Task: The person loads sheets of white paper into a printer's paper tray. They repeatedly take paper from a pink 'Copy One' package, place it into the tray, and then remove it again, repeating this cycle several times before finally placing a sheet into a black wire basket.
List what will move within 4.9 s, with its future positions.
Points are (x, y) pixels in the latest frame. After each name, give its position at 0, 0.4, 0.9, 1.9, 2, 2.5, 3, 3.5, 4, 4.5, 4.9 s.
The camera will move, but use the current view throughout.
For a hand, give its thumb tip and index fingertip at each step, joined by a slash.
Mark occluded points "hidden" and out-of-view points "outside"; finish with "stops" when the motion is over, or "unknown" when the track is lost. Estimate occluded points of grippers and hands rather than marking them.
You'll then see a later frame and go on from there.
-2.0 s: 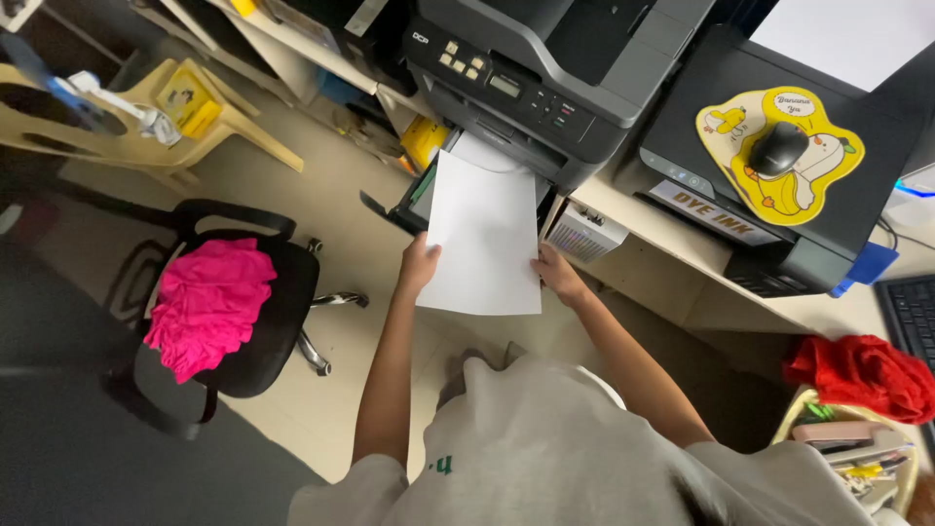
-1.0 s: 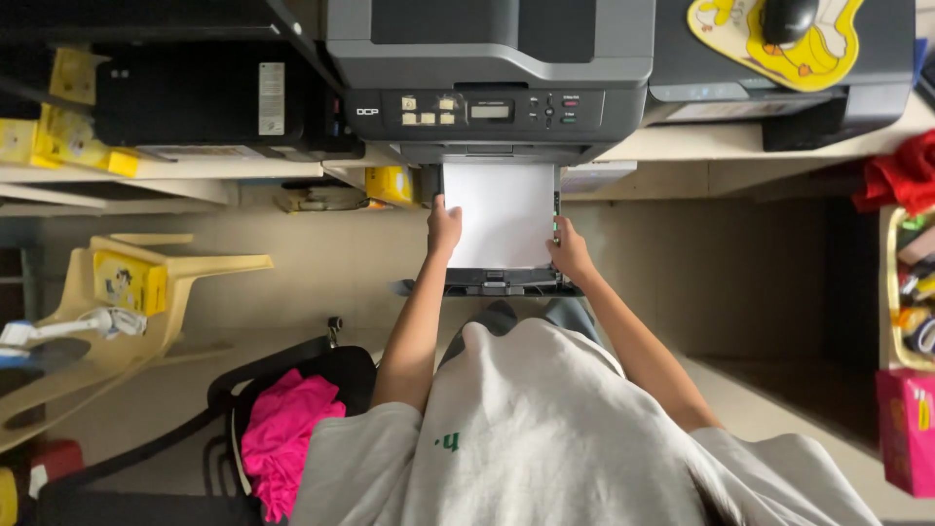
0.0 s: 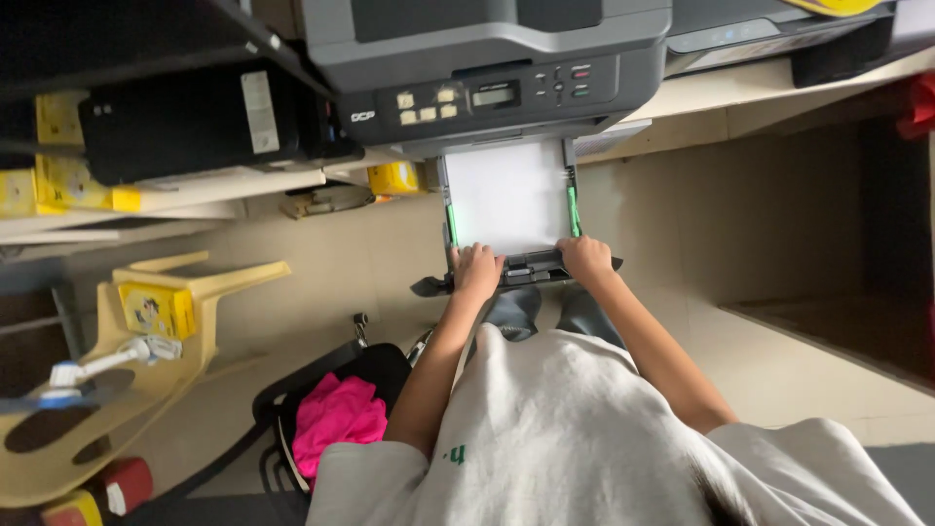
left hand: (503, 256)/(489, 257) (553, 260)/(547, 255) (810, 340)/(833, 310) outside outside outside outside outside outside outside outside
right hand: (564, 247)/(560, 249) (585, 253)/(577, 234) (840, 353)/(872, 322) outside outside outside outside outside outside outside outside

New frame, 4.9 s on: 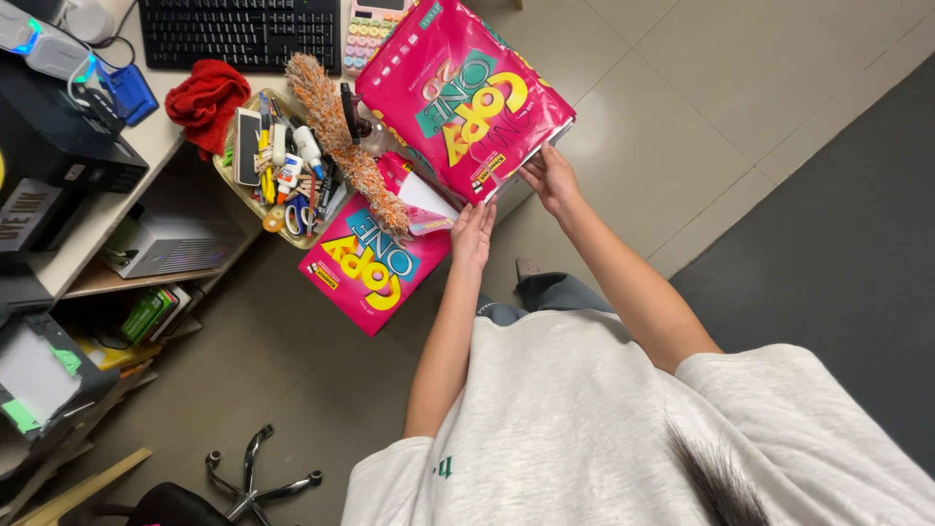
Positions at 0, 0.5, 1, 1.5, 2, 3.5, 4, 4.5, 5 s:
stack of white paper: hidden (548, 186) (598, 199) (589, 161) (484, 77) (236, 304) (177, 403) (89, 401) (101, 370)
left hand: (481, 203)/(482, 196) (522, 230)/(525, 227) (552, 237)/(540, 217) (528, 211)/(514, 176) (422, 135)/(398, 123) (217, 383)/(228, 389) (159, 475)/(158, 473) (48, 474)/(51, 471) (45, 427)/(46, 421)
right hand: (546, 140)/(531, 140) (584, 189)/(586, 180) (732, 197)/(667, 188) (687, 159)/(670, 138) (549, 97)/(554, 64) (243, 307)/(251, 300) (125, 415)/(134, 404) (46, 401)/(50, 395) (65, 372)/(70, 364)

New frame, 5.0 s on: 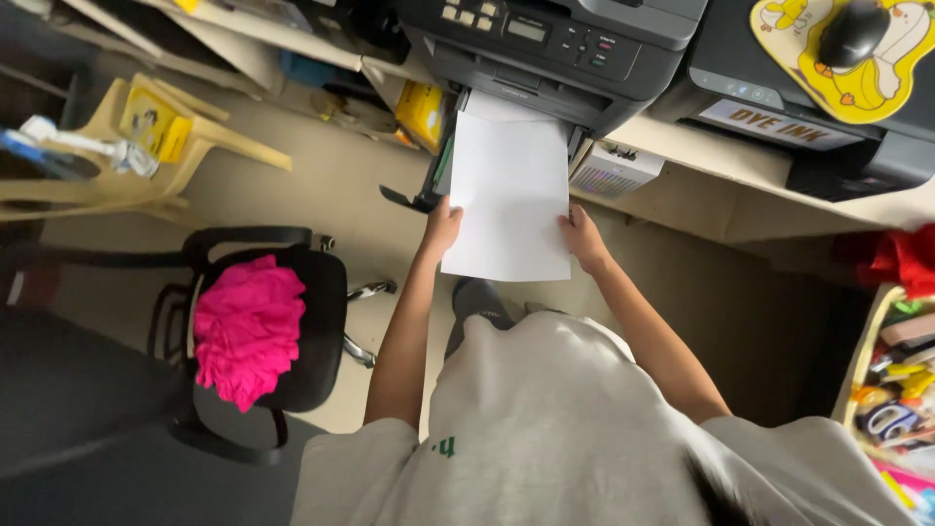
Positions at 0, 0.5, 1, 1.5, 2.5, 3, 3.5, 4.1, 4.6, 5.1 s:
stack of white paper: (508, 199) (508, 176) (510, 159) (506, 150) (515, 159) stops
left hand: (462, 207)/(453, 192) (461, 160)/(453, 147) (466, 144)/(460, 138) (451, 178)/(449, 162) (513, 214)/(514, 206) (687, 397)/(698, 394) outside outside outside outside
right hand: (558, 216)/(557, 207) (546, 201)/(561, 187) (541, 190)/(556, 178) (534, 202)/(540, 185) (548, 228)/(553, 208) (703, 420)/(723, 404) outside outside outside outside

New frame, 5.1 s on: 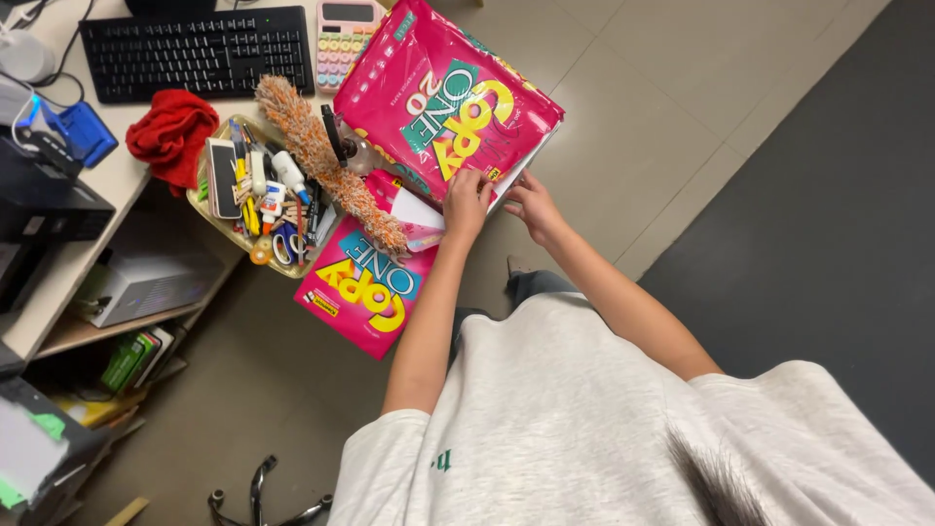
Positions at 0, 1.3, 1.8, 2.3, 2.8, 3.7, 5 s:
stack of white paper: hidden (536, 191) (587, 189) (653, 215) (544, 85) (488, 209) (149, 469)
left hand: (490, 185)/(484, 181) (491, 230)/(496, 230) (567, 241)/(554, 224) (601, 277)/(589, 246) (472, 184)/(457, 166) (440, 207)/(439, 185) (172, 522)/(175, 518)
right hand: (510, 191)/(509, 164) (557, 204)/(561, 198) (701, 159)/(662, 171) (732, 146)/(698, 165) (597, 114)/(594, 90) (530, 193)/(510, 172) (174, 436)/(193, 429)

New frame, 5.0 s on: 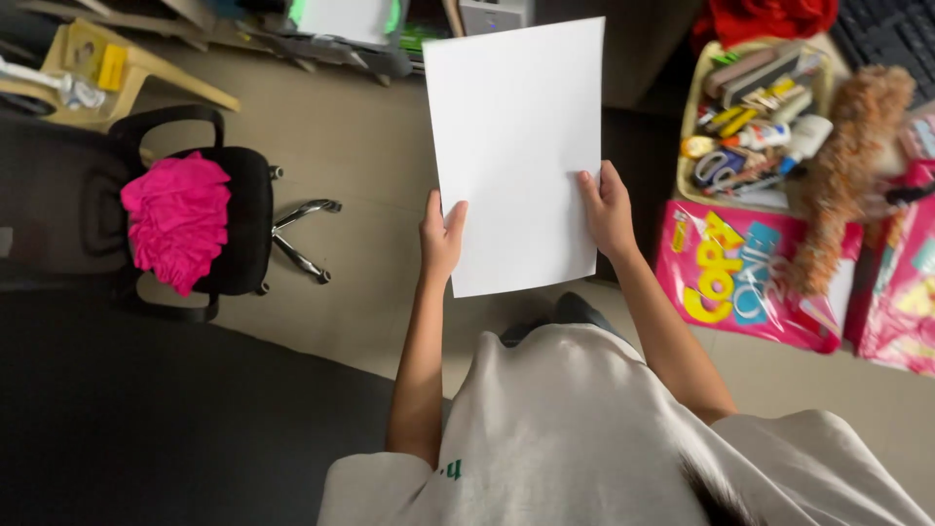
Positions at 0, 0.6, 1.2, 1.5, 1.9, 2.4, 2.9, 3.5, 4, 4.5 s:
stack of white paper: (519, 158) (360, 82) (341, 2) outside outside outside outside outside outside outside
left hand: (464, 204)/(452, 201) (329, 116)/(320, 112) (311, 22)/(312, 23) (292, 0)/outside outside (258, 15)/(275, 5) (282, 30)/(288, 25) outside outside outside
right hand: (580, 171)/(581, 182) (421, 89)/(423, 94) (375, 4)/(379, 6) outside/(372, 2) (345, 5)/(356, 4) (331, 3)/outside (336, 33)/(332, 42) outside/(321, 3) outside outside

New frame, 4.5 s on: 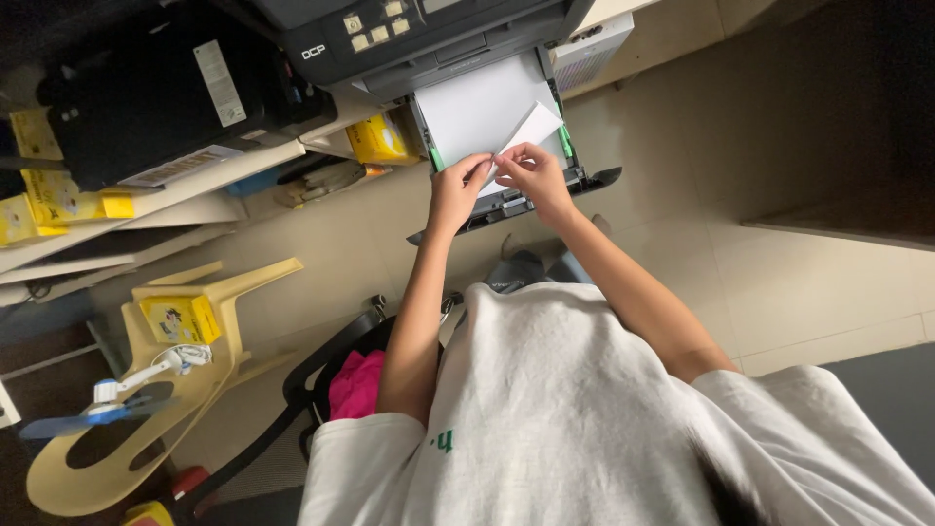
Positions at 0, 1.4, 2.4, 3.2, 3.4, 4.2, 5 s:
stack of white paper: (491, 123) (497, 135) (501, 139) (497, 137) (497, 136) (496, 133) (498, 127)
left hand: (488, 164)/(489, 155) (480, 137)/(480, 131) (502, 174)/(505, 165) (496, 175)/(501, 167) (496, 177)/(502, 167) (498, 178)/(503, 169) (513, 196)/(528, 157)
right hand: (502, 158)/(501, 160) (530, 167)/(521, 162) (521, 172)/(533, 153) (511, 170)/(533, 138) (513, 171)/(530, 137) (515, 172)/(535, 137) (527, 178)/(538, 157)

